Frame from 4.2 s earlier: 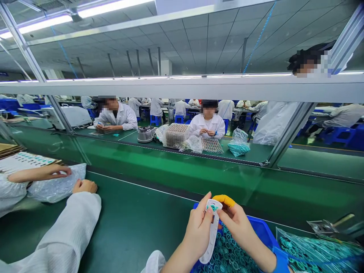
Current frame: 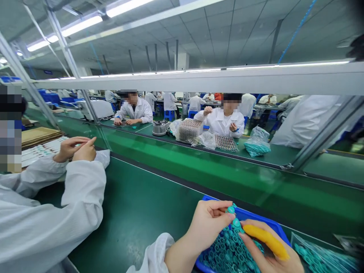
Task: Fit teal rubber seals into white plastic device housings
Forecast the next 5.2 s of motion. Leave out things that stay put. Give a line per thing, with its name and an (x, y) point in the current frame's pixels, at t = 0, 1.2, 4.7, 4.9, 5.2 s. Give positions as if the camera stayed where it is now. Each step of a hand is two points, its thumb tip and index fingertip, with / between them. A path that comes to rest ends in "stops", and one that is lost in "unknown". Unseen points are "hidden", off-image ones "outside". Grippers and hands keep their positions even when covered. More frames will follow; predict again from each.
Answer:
small bunch of teal rubber seals: (231, 209) (233, 217) hidden outside outside
left hand: (241, 219)/(235, 205) (235, 226)/(237, 212) unknown

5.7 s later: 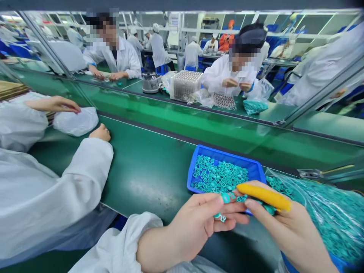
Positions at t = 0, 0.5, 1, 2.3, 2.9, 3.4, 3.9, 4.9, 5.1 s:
small bunch of teal rubber seals: (222, 209) (213, 197) (215, 200) (217, 203) (217, 204) (199, 174) hidden hidden hidden
teal rubber seal: (242, 199) (230, 204) (234, 206) (237, 212) (233, 209) hidden hidden hidden hidden
left hand: (228, 197)/(238, 211) (210, 185)/(218, 196) (211, 188)/(219, 201) (214, 191)/(225, 192) (213, 192)/(223, 195) (195, 166)/(203, 165) (202, 150)/(205, 147) (256, 191)/(254, 185) (257, 197)/(261, 185)
right hand: (244, 198)/(234, 193) (227, 209)/(218, 184) (230, 207)/(228, 180) (233, 216)/(223, 192) (228, 212)/(221, 185) (229, 188)/(222, 168) (232, 200)/(221, 200) (270, 197)/(277, 178) (275, 194)/(275, 189)

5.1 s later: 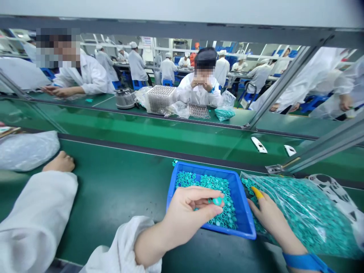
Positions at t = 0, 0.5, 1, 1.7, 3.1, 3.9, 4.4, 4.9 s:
white plastic device housing: (259, 144) (259, 144) (259, 144) (259, 144) (259, 144) (259, 144) (208, 139) (202, 129)
teal rubber seal: (218, 201) (220, 214) (222, 206) (224, 197) (222, 211) hidden hidden hidden
teal rubber seal: hidden hidden hidden hidden (238, 216) (251, 188) hidden hidden
left hand: (222, 212)/(224, 199) (226, 223)/(229, 207) (202, 203)/(210, 200) (224, 204)/(226, 193) (211, 216)/(223, 223) (226, 179)/(233, 175) (216, 139)/(217, 137) (203, 129)/(202, 131)
right hand: (249, 195)/(249, 189) (248, 194)/(246, 193) (249, 195)/(243, 192) (224, 203)/(227, 190) (241, 211)/(246, 204) (247, 188)/(248, 183) unknown

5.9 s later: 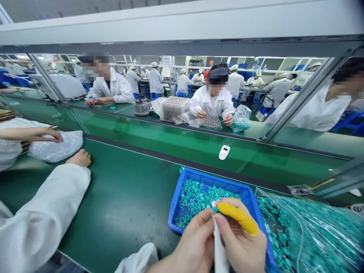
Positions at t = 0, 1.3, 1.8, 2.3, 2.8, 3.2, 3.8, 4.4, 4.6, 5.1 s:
white plastic device housing: (220, 243) (192, 249) (175, 220) (176, 200) (121, 181) (122, 179) (124, 176) hidden hidden hidden
white plastic device housing: (224, 152) (224, 152) (224, 152) (224, 152) (224, 152) (224, 152) (184, 140) (215, 203) (223, 208) (221, 208)
teal rubber seal: (216, 209) (198, 220) (185, 200) (183, 197) (127, 172) hidden hidden hidden hidden hidden
teal rubber seal: hidden hidden hidden hidden hidden hidden (204, 192) (224, 172) (222, 175) (219, 176)
left hand: (218, 217)/(220, 217) (204, 219)/(213, 206) (183, 201)/(192, 191) (176, 204)/(187, 186) (126, 170)/(127, 167) (170, 145)/(170, 139) (181, 139)/(184, 141) (216, 180)/(226, 182) (223, 188)/(225, 182) (219, 190)/(226, 181)
right hand: (217, 212)/(218, 210) (209, 229)/(207, 207) (212, 212)/(206, 200) (187, 196)/(182, 199) (214, 181)/(214, 177) (210, 196)/(205, 201) (209, 197)/(205, 198) (230, 178)/(226, 180) (231, 181)/(225, 184) (233, 186)/(224, 180)

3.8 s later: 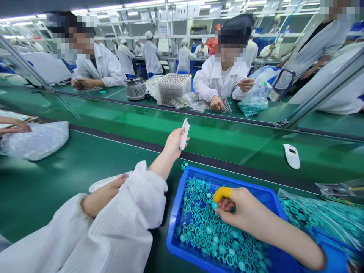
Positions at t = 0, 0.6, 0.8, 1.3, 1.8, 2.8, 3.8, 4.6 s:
white plastic device housing: (184, 134) (243, 261) outside outside outside hidden (100, 173) (81, 182)
white plastic device housing: (291, 156) (291, 156) (291, 156) (291, 156) (291, 156) (291, 156) (221, 142) (178, 163)
teal rubber seal: (215, 205) (284, 235) (276, 236) hidden hidden hidden (108, 158) (87, 166)
left hand: (183, 129)/(187, 130) (240, 205)/(251, 198) (257, 229)/(248, 195) (251, 235)/(251, 197) (257, 228)/(258, 216) outside/(267, 234) (108, 149)/(110, 149) (177, 139)/(196, 144)
right hand: (219, 207)/(215, 208) (264, 202)/(255, 201) (265, 206)/(254, 209) (271, 219)/(255, 208) (270, 246)/(248, 225) (272, 272)/(252, 244) (218, 146)/(217, 141) (225, 193)/(217, 186)

